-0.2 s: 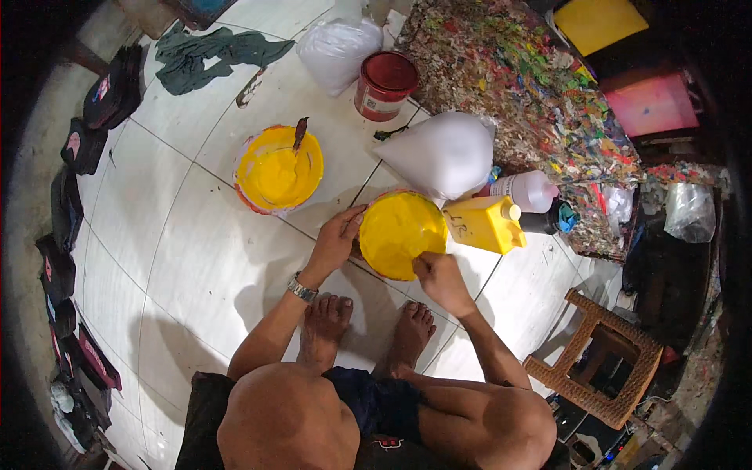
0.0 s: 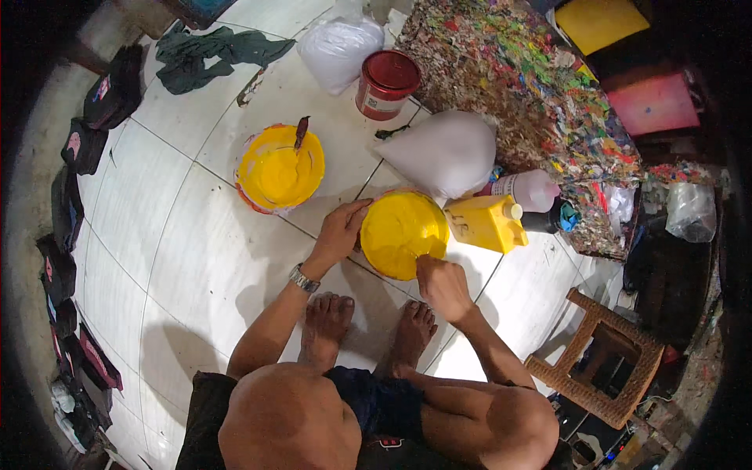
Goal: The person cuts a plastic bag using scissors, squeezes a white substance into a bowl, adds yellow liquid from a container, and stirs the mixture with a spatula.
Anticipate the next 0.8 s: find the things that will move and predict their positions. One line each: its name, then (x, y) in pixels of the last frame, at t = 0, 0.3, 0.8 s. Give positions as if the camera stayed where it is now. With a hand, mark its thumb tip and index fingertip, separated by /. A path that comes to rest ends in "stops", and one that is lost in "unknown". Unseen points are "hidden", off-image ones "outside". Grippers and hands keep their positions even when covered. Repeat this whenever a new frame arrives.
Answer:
spatula coated in yellow paint: (418, 254) (444, 222) (424, 285)
left hand: (366, 208)/(369, 200) (378, 196)/(383, 191) (366, 211)/(370, 203)
right hand: (424, 266)/(423, 255) (454, 235)/(450, 219) (432, 291)/(433, 303)

